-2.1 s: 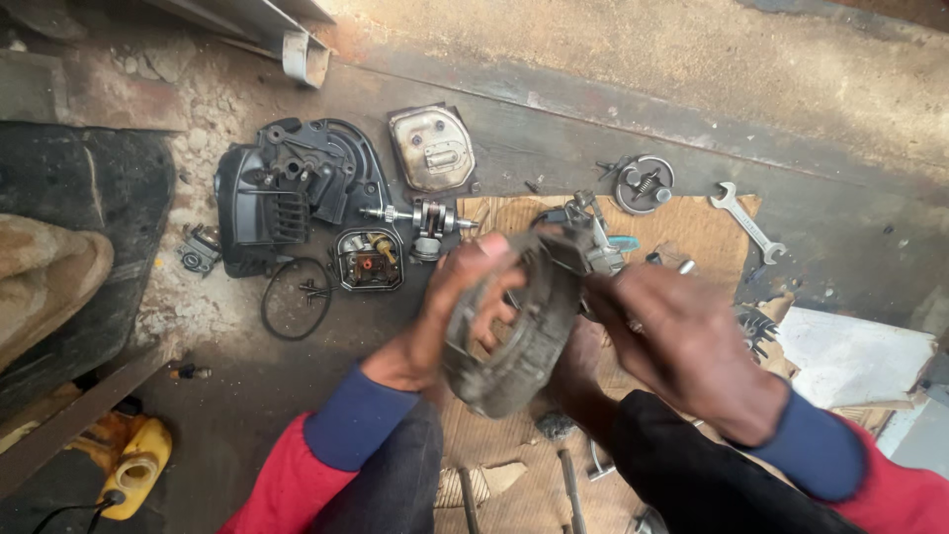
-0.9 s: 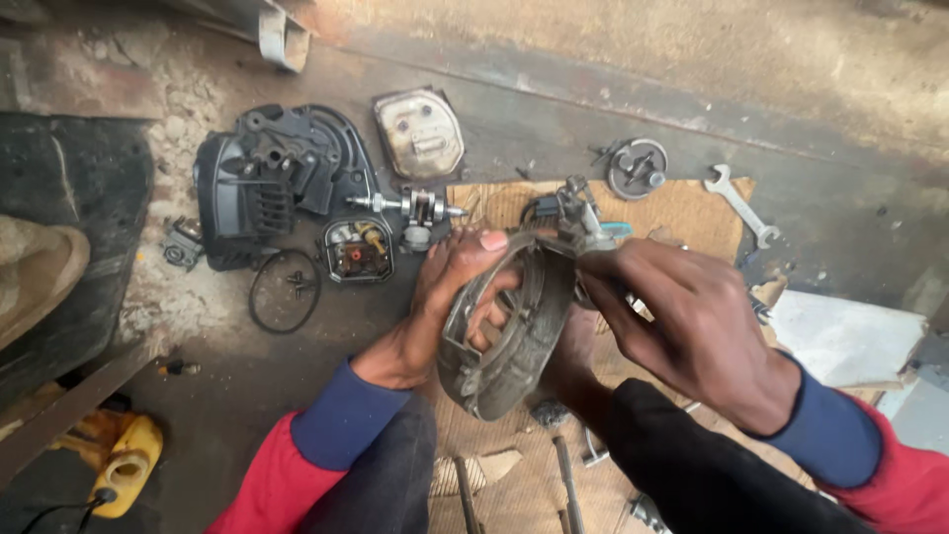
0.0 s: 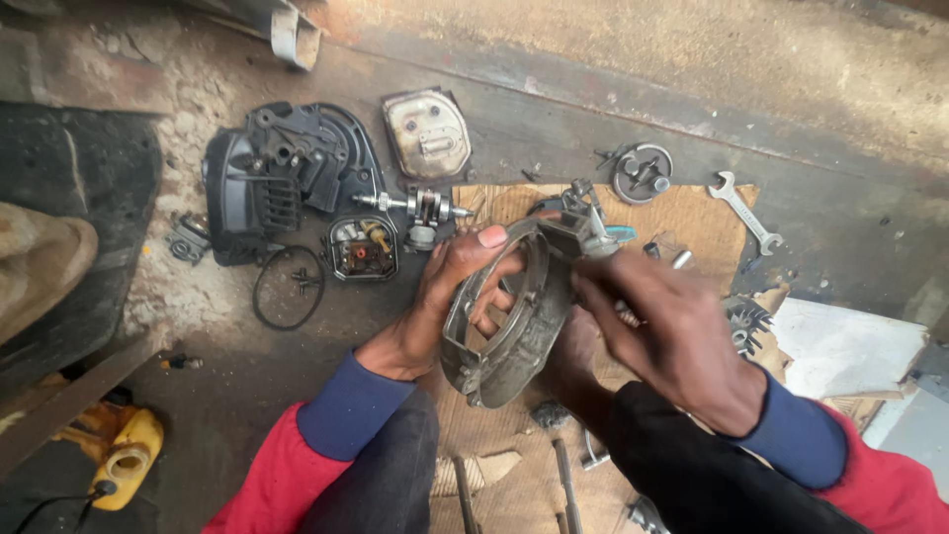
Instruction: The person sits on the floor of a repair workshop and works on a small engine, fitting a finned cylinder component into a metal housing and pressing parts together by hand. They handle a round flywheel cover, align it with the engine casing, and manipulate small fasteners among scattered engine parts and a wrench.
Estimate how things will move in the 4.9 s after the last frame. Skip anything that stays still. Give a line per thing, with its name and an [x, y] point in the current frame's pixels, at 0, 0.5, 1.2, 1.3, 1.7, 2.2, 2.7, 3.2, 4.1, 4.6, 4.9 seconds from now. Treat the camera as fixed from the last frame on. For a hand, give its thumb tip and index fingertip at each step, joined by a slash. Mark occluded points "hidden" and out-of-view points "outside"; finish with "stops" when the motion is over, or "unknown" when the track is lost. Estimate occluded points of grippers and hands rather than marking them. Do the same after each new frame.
ring-shaped metal flywheel cover: [510, 309] [543, 52] outside [545, 57] [510, 20] [496, 181] [518, 198] [533, 205] stops
small thin screwdriver: [596, 280] [655, 239] [717, 233] [706, 235] [711, 232] [681, 228] [551, 293] [501, 285] [508, 285] [497, 289] [499, 286]
left hand: [478, 240]/[540, 230] [590, 122]/outside [553, 97]/outside [545, 123]/outside [529, 68]/outside [403, 159]/[503, 96] [420, 174]/[522, 119] [443, 186]/[547, 128] [439, 182]/[530, 129] stops
right hand: [587, 308]/[579, 285] [666, 256]/[674, 245] [723, 249]/[739, 243] [712, 253]/[724, 243] [717, 248]/[730, 238] [686, 254]/[692, 223] [567, 311]/[561, 279] [524, 316]/[502, 275] [527, 314]/[511, 276] [521, 325]/[500, 286] [517, 322]/[496, 284]

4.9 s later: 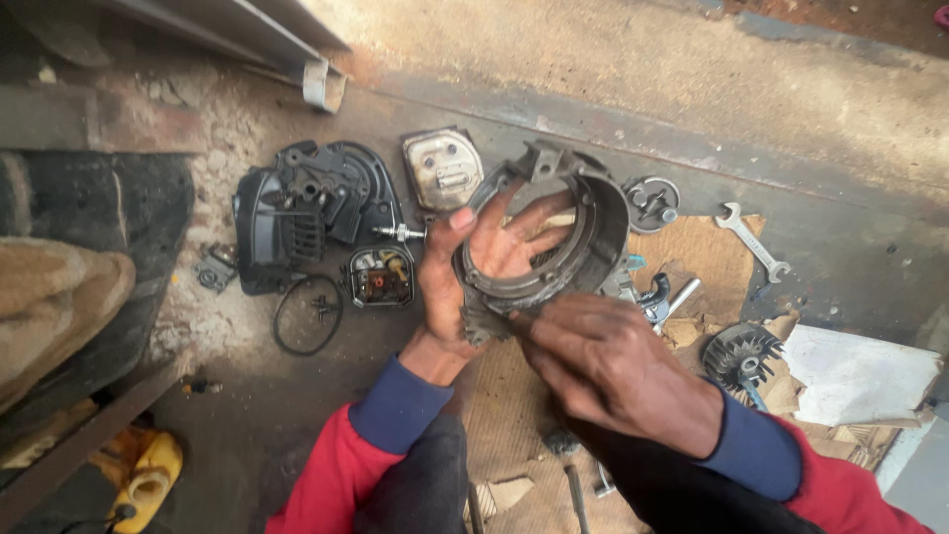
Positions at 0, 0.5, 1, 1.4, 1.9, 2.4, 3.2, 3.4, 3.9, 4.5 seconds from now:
left hand: [460, 215]/[540, 162] [472, 224]/[564, 185] [475, 226]/[572, 188] [474, 222]/[571, 184] [478, 224]/[575, 186] [479, 209]/[559, 170] [461, 212]/[541, 159] [458, 211]/[536, 155] [455, 219]/[535, 155] [460, 223]/[540, 153]
right hand: [531, 351]/[511, 314] [530, 351]/[514, 322] [529, 349]/[517, 321] [526, 351]/[514, 327] [528, 349]/[517, 324] [535, 342]/[524, 309] [545, 344]/[537, 319] [543, 341]/[535, 316] [541, 348]/[535, 324] [542, 346]/[531, 324]

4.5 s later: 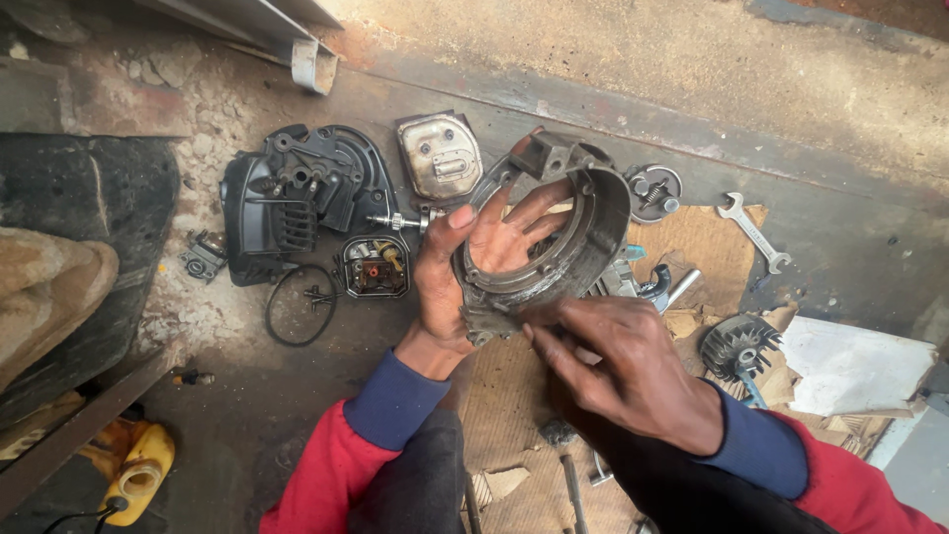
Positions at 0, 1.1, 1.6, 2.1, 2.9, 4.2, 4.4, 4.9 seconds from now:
small thin screwdriver: [522, 317] [530, 300] [526, 306] [530, 306] [524, 305] [533, 303] [530, 296] [546, 305]
left hand: [457, 212]/[540, 138] [501, 209]/[536, 134] [504, 216]/[526, 135] [497, 215]/[526, 130] [502, 215]/[529, 137] [490, 205]/[536, 125] [494, 213]/[521, 133] [498, 215]/[519, 127]
right hand: [540, 338]/[530, 315] [546, 331]/[539, 306] [544, 326]/[543, 306] [545, 327]/[550, 311] [539, 326]/[543, 310] [543, 325]/[554, 311] [541, 324]/[550, 311] [557, 329]/[562, 314]

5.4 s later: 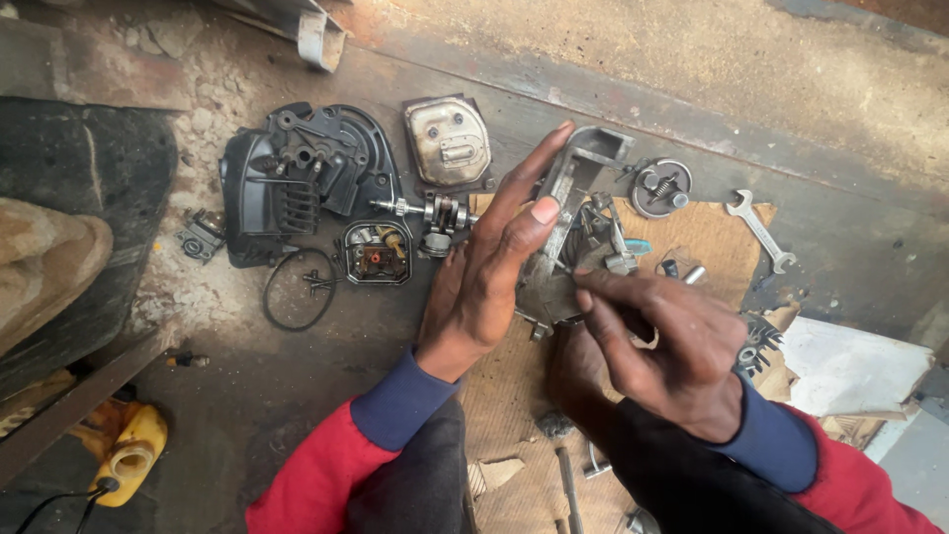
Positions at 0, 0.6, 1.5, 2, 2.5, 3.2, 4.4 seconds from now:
ring-shaped metal flywheel cover: [566, 217] [566, 221] [557, 215] [555, 222] [554, 222] [549, 235] [552, 250]
small thin screwdriver: [575, 277] [570, 290] [547, 296] [550, 294] [547, 299] [587, 278] [575, 248]
left hand: [535, 203]/[557, 128] [538, 201]/[560, 129] [530, 196]/[550, 123] [521, 201]/[548, 129] [524, 199]/[554, 126] [501, 220]/[552, 146] [524, 261]/[557, 169]
right hand: [581, 295]/[585, 279] [578, 311]/[578, 295] [565, 317]/[567, 304] [565, 309]/[567, 300] [555, 312]/[562, 301] [602, 299]/[613, 283] [585, 265]/[598, 253]

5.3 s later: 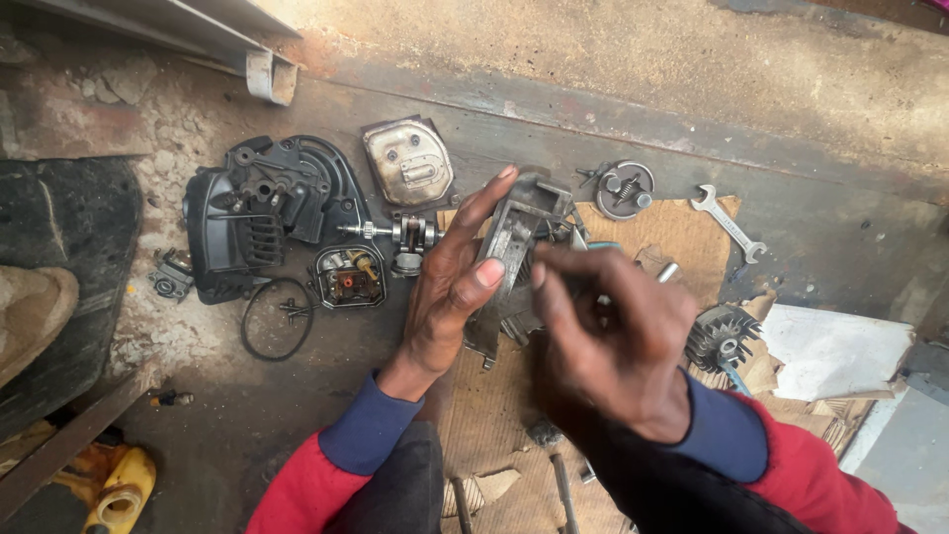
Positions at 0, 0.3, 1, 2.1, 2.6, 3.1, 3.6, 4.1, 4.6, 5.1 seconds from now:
ring-shaped metal flywheel cover: [513, 255] [511, 256] [510, 254] [509, 251] [439, 236] [455, 250] stops
small thin screwdriver: [535, 257] [530, 267] [535, 240] [572, 218] [688, 215] [685, 225] [660, 234] [663, 227] [682, 222] [675, 217]
left hand: [489, 271]/[506, 174] [489, 273]/[503, 176] [500, 279]/[503, 177] [489, 262]/[495, 174] [364, 228]/[417, 162] [374, 259]/[425, 175] [391, 260]/[432, 181] [403, 254]/[441, 185] [411, 255]/[442, 184] [406, 248]/[447, 184]
right hand: [539, 277]/[545, 261] [533, 277]/[542, 263] [546, 261]/[553, 249] [577, 234]/[578, 213] [699, 230]/[694, 214] [681, 228]/[685, 211] [652, 250]/[655, 246] [654, 237]/[658, 232] [680, 225]/[683, 221] [675, 212]/[668, 231]

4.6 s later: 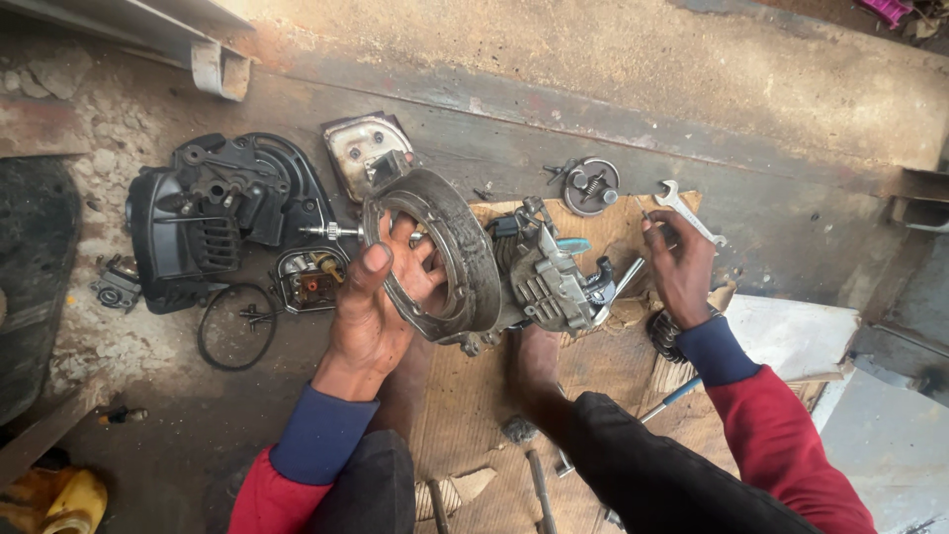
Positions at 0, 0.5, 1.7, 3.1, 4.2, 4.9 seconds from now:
ring-shaped metal flywheel cover: [433, 252] [429, 251] [430, 241] [524, 160] [478, 220] [478, 228]
small thin screwdriver: [647, 217] [640, 212] [649, 235] [603, 172] [534, 256] [539, 235]
left hand: [377, 255]/[409, 182] [372, 249]/[413, 182] [424, 221]/[425, 176] [496, 201]/[464, 126] [479, 211]/[483, 195] [481, 226]/[474, 213]
right hand: [645, 220]/[648, 216] [640, 207]/[634, 226] [642, 238]/[648, 232] [578, 185]/[586, 181] [548, 276]/[546, 253] [552, 253]/[547, 241]

